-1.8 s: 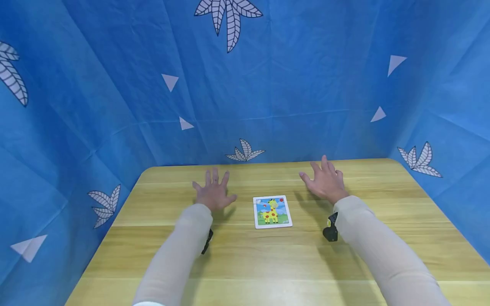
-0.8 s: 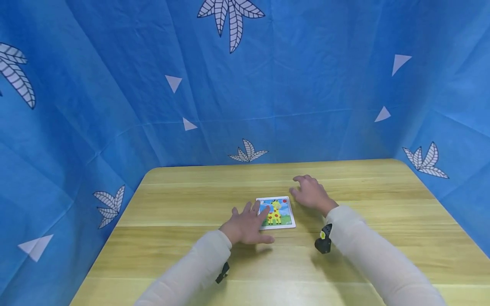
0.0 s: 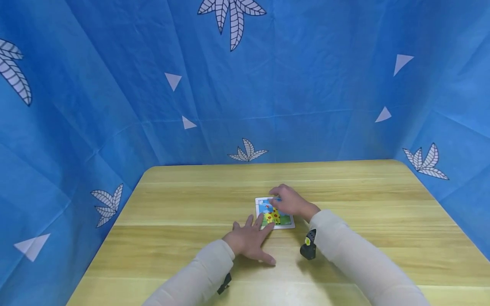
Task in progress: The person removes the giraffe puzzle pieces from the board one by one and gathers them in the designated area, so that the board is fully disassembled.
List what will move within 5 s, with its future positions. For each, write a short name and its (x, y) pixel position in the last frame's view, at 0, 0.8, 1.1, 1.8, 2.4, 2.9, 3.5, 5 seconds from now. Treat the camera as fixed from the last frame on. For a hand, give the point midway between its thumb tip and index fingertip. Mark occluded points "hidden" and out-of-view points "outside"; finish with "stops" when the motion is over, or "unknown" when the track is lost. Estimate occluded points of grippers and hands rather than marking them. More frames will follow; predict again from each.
blue sky puzzle piece with white cloud: (263, 203) (266, 201) (267, 201) (266, 201) (265, 201) (262, 202) (261, 202) (298, 197)
right hand: (270, 196) (266, 201) (265, 202) (266, 200) (267, 200) (266, 199) (264, 200) (299, 194)

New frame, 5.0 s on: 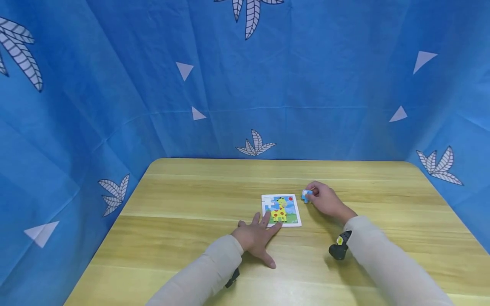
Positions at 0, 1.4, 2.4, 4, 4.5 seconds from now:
right hand: (307, 192) (309, 192) (285, 193) (275, 199) (275, 198)

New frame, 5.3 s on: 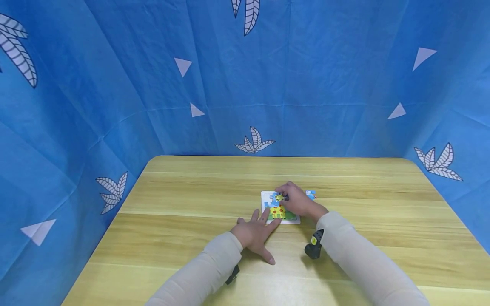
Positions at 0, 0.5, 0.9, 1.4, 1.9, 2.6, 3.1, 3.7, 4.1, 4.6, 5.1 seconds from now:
giraffe head puzzle piece: (278, 197) (277, 198) (276, 198) (276, 195) (293, 189) (320, 188) (324, 193) stops
right hand: (278, 195) (278, 197) (277, 197) (279, 193) (294, 188) (322, 185) (327, 190) (325, 191) (325, 192) (321, 186) (298, 191)

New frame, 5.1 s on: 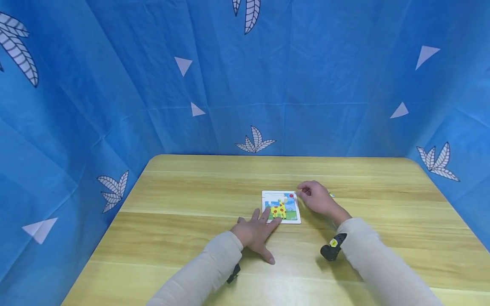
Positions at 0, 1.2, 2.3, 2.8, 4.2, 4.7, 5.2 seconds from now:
puzzle piece with red sun: (290, 197) (291, 199) (291, 199) (291, 198) (301, 192) (321, 193) (335, 195)
right hand: (298, 190) (287, 200) (288, 200) (288, 199) (301, 189) (320, 189) (334, 190)

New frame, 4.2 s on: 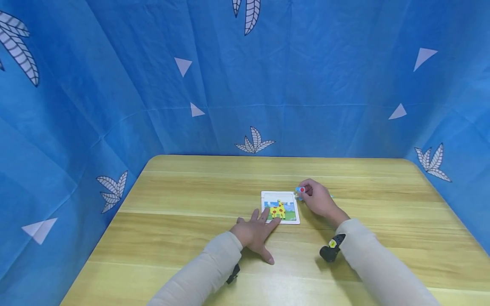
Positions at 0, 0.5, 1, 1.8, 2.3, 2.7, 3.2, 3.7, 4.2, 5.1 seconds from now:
puzzle piece with red sun: (300, 192) (320, 193) (334, 195) (338, 196) stops
right hand: (300, 190) (319, 189) (333, 191) (339, 191) (338, 192) (339, 192) (332, 187) (311, 187) (294, 189) (275, 200)

